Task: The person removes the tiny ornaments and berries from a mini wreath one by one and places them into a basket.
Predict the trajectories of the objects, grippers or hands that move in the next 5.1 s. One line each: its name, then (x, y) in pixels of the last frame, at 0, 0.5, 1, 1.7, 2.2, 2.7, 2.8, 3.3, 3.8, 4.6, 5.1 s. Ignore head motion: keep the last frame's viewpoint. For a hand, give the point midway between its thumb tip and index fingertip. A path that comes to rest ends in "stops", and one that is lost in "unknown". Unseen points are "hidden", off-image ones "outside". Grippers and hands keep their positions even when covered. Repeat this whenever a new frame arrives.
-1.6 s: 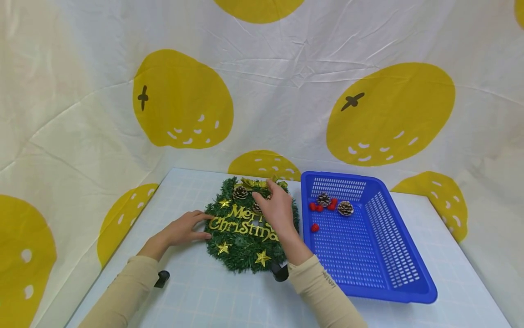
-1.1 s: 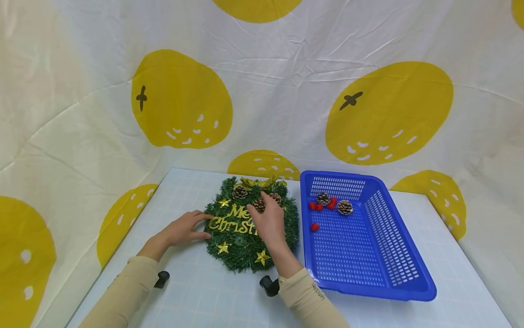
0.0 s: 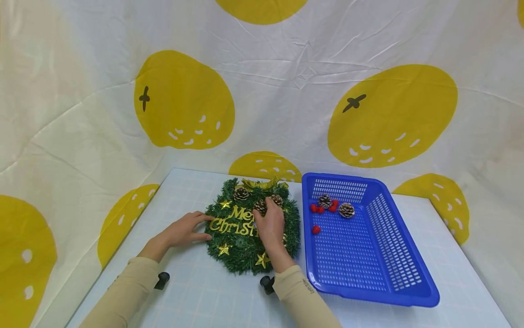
small pine cone: (260, 208) (260, 208) (260, 205) (257, 201) (261, 191) (270, 181) (272, 180) (287, 175) (312, 172) (334, 178) (341, 185)
right hand: (259, 205) (258, 207) (257, 205) (256, 199) (257, 189) (266, 178) (268, 176) (286, 172) (311, 169) (334, 174) (341, 182)

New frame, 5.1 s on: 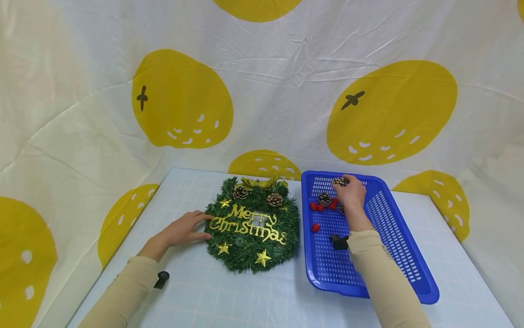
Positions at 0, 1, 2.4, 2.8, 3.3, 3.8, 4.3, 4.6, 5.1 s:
small pine cone: (340, 183) (339, 190) (338, 196) stops
right hand: (341, 180) (339, 189) (300, 162) (277, 169) (266, 176) (253, 183) (242, 187) (237, 190) (236, 191)

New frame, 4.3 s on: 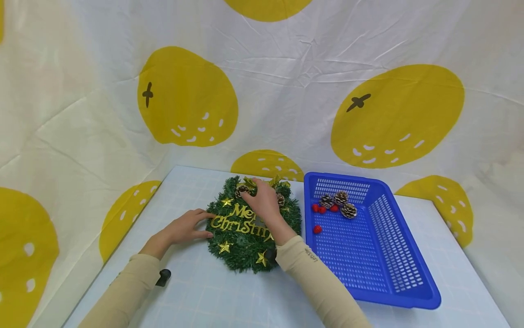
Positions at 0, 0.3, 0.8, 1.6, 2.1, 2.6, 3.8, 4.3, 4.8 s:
small pine cone: (243, 190) (243, 190) (242, 192) (241, 192) (241, 192) (241, 188) (249, 173) (265, 164) (284, 157)
right hand: (245, 186) (240, 189) (238, 190) (236, 191) (238, 192) (238, 189) (245, 170) (260, 160) (280, 152)

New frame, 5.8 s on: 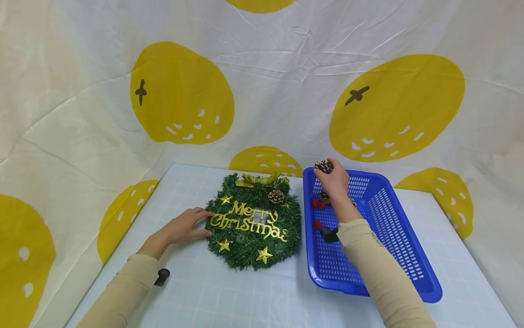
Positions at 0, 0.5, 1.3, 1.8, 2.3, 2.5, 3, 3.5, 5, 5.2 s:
small pine cone: (324, 168) (324, 181) (318, 187) stops
right hand: (323, 163) (323, 178) (318, 182) (313, 167) (295, 157) (285, 157) (273, 165) (271, 175) (271, 191) (272, 186)

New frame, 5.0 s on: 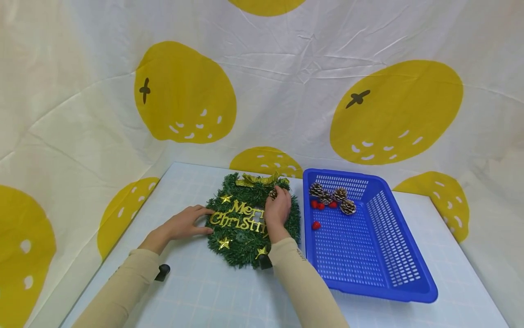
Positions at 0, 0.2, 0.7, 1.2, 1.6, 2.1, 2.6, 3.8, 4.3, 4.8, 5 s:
small pine cone: (273, 193) (274, 189) (277, 175) (281, 162) (296, 154) (317, 159) (334, 170) (331, 182) (331, 187) stops
right hand: (272, 191) (272, 186) (273, 170) (277, 155) (291, 148) (312, 154) (331, 166) (331, 181) (331, 183) (333, 181) (334, 179)

